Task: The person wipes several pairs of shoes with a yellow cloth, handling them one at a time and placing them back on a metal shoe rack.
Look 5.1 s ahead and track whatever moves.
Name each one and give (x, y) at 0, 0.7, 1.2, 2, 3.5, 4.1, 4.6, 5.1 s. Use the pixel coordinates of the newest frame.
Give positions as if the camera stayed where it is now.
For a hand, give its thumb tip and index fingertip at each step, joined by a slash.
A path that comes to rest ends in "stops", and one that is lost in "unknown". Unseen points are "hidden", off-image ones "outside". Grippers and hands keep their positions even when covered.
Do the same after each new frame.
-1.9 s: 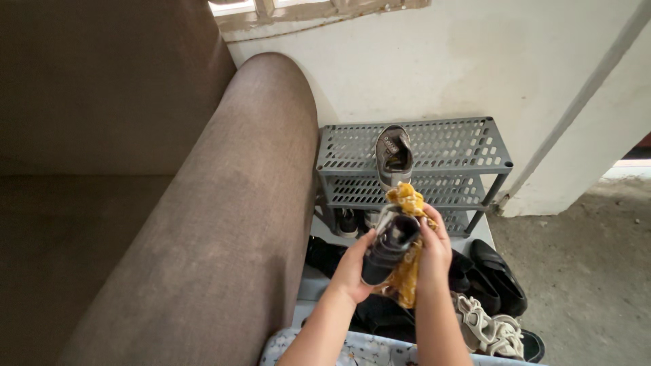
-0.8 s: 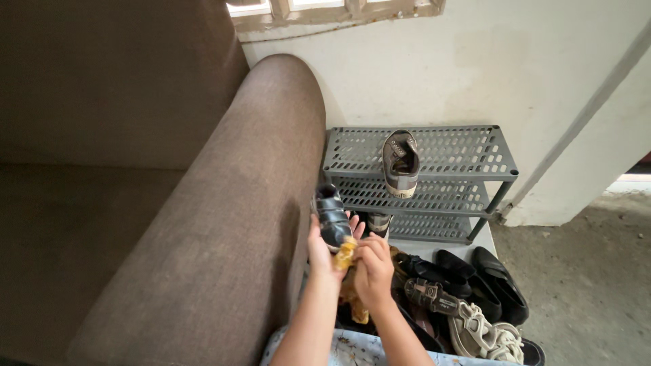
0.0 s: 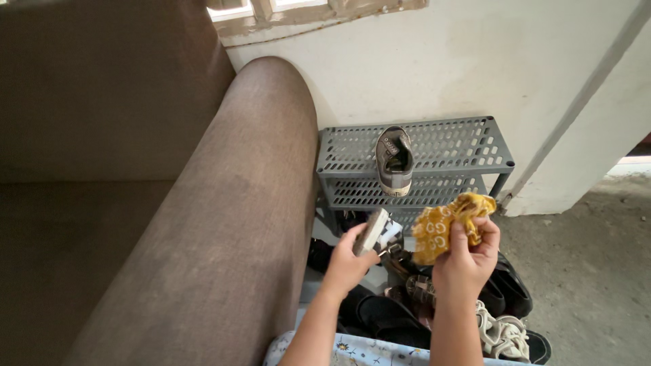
yellow patterned cloth: (448, 224) (404, 217) (407, 213) (413, 234) (343, 255) (378, 243) (422, 239) (340, 254)
small black velcro shoe: (376, 233) (378, 238) (379, 240) (366, 223) (346, 211) (338, 222) (327, 220) (331, 211)
left hand: (376, 256)/(368, 225) (381, 264)/(374, 228) (376, 262)/(378, 232) (351, 234)/(357, 219) (329, 227)/(333, 204) (321, 227)/(338, 211) (315, 227)/(318, 207) (328, 217)/(342, 219)
right hand: (457, 227)/(476, 223) (412, 229)/(411, 213) (419, 234)/(418, 217) (413, 232)/(413, 223) (347, 265)/(342, 251) (379, 249)/(378, 234) (426, 242)/(428, 230) (350, 259)/(348, 252)

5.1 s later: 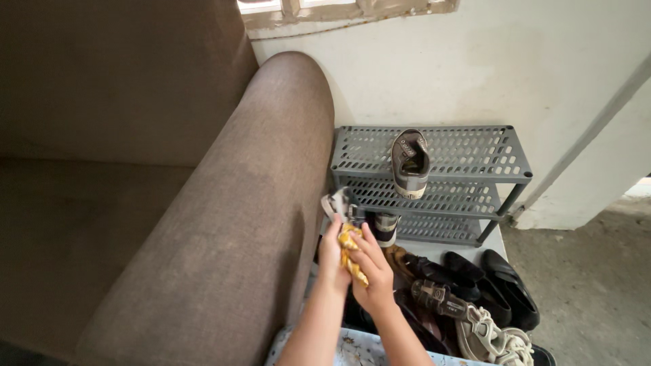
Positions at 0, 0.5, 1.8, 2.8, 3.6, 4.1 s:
yellow patterned cloth: (351, 252) (410, 240) (450, 192) (400, 190) (394, 202) (397, 192)
small black velcro shoe: (342, 209) (389, 233) (435, 150) (406, 142) (408, 148) (413, 148)
gray-brown sneaker: (410, 164) (410, 164) (409, 186) (406, 157) (403, 167) (404, 175)
left hand: (339, 215)/(353, 217) (369, 206)/(391, 217) (405, 140)/(399, 143) (403, 136)/(395, 139) (395, 132)/(399, 143) (400, 137)/(399, 147)
right hand: (360, 258)/(359, 250) (413, 233)/(402, 191) (443, 175)/(454, 173) (406, 184)/(407, 173) (404, 189)/(403, 179) (403, 185)/(403, 177)

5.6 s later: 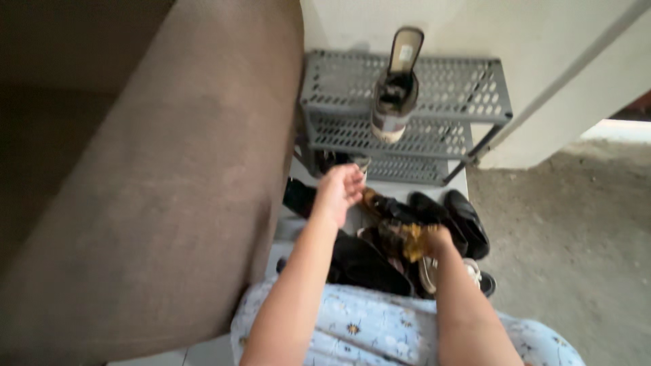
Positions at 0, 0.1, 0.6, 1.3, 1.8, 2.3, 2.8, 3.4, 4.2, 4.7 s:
yellow patterned cloth: (416, 241) (405, 249) (402, 256) (387, 221) (355, 212) (395, 139) (355, 173) (342, 185) (382, 163) (367, 177)
small brown strapped sandal: (395, 233) (395, 233) (386, 229) (355, 199) (300, 171) (295, 188) (313, 167) (299, 166) (347, 208) (352, 236)
left hand: (350, 166)/(355, 167) (353, 174)/(363, 174) (337, 172)/(351, 173) (332, 165)/(328, 152) (294, 159)/(315, 147) (268, 150)/(300, 147) (299, 143)/(322, 146) (279, 142)/(313, 141) (330, 168)/(358, 174) (343, 172)/(367, 170)
right hand: (420, 223)/(422, 221) (407, 235)/(414, 231) (395, 239)/(411, 227) (385, 207)/(378, 208) (348, 188)/(337, 183) (406, 147)/(408, 130) (306, 214)/(312, 180) (310, 218)/(315, 193) (385, 175)/(383, 147) (367, 190)/(362, 161)

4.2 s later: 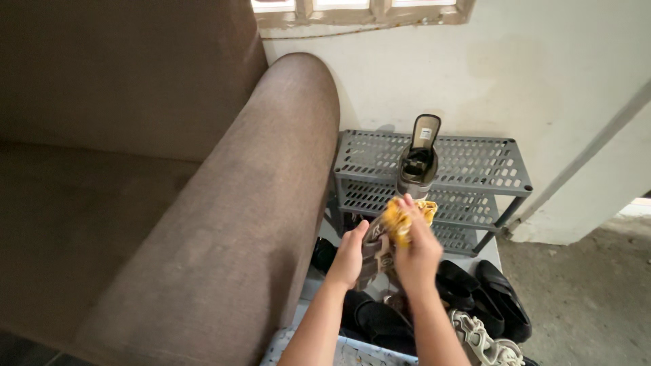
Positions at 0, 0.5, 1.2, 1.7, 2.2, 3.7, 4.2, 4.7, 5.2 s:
yellow patterned cloth: (404, 218) (392, 227) (370, 244) (379, 240) (363, 262) (374, 245) (373, 235) (414, 247) (474, 198)
small brown strapped sandal: (375, 249) (380, 273) (338, 225) (346, 226) (335, 230) (340, 224) (335, 226) (372, 220) (445, 167)
left hand: (361, 222)/(384, 230) (372, 226)/(392, 227) (308, 208)/(341, 199) (315, 212)/(351, 207) (301, 211)/(334, 202) (308, 209)/(342, 201) (324, 209)/(351, 213) (330, 199)/(378, 202) (405, 179)/(395, 182)
right hand: (406, 227)/(404, 205) (392, 238)/(388, 214) (370, 262)/(367, 242) (344, 270)/(346, 239) (374, 274)/(356, 250) (388, 255)/(377, 237) (371, 250)/(364, 229) (400, 245)/(401, 226) (472, 188)/(480, 175)

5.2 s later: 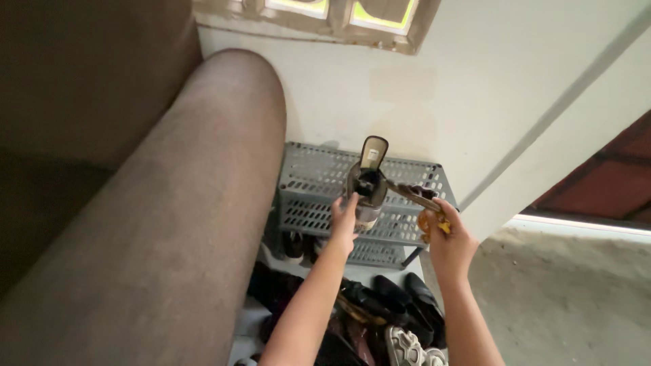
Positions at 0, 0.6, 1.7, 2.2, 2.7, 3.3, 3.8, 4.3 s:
yellow patterned cloth: (433, 223) (381, 210) (420, 172) (451, 210) (377, 180) (404, 192) (427, 203) (420, 187)
small black velcro shoe: (366, 184) (366, 184) (366, 184) (366, 184) (366, 186) (434, 193) (437, 188) (437, 188)
small brown strapped sandal: (415, 194) (374, 178) (408, 156) (406, 193) (400, 184) (400, 184) (394, 184) (395, 156)
left hand: (358, 197)/(346, 199) (366, 203)/(356, 198) (373, 204)/(355, 201) (365, 204)/(356, 196) (363, 204)/(356, 195) (357, 198)/(345, 194) stops
right hand: (431, 213)/(439, 200) (373, 206)/(372, 200) (420, 173)/(423, 164) (416, 202)/(421, 189) (376, 186)/(370, 179) (439, 202)/(439, 191) (385, 219)/(400, 194) (421, 176)/(426, 168)

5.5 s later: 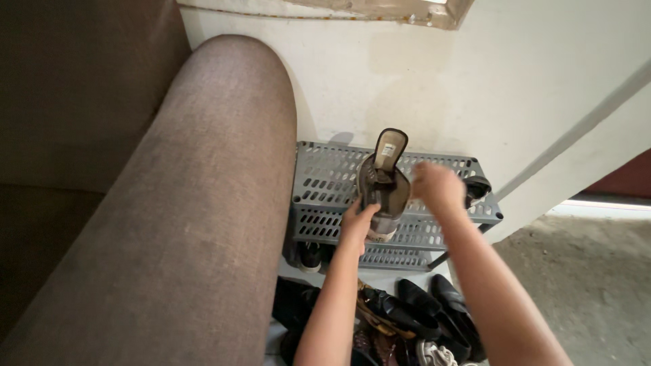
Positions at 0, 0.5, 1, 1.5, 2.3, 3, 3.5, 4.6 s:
yellow patterned cloth: hidden (462, 213) (414, 204) (405, 215) (408, 171) (444, 221) (433, 290) (342, 337)
small black velcro shoe: (475, 188) (474, 191) (387, 175) (389, 192) (389, 194) (386, 197) (383, 275) (346, 295)
gray-brown sneaker: (384, 190) (383, 194) (377, 201) (381, 196) (384, 193) (380, 190) (374, 246) (338, 282)
left hand: (377, 207)/(368, 194) (377, 205)/(373, 193) (351, 194)/(368, 194) (361, 196)/(372, 199) (381, 206)/(368, 190) (382, 203)/(364, 199) (368, 282)/(361, 267) (309, 277)/(316, 285)
right hand: (416, 190)/(419, 173) (459, 220)/(471, 198) (401, 206)/(400, 197) (397, 222)/(394, 201) (403, 158)/(399, 150) (446, 216)/(430, 202) (444, 279)/(434, 272) (337, 327)/(347, 308)

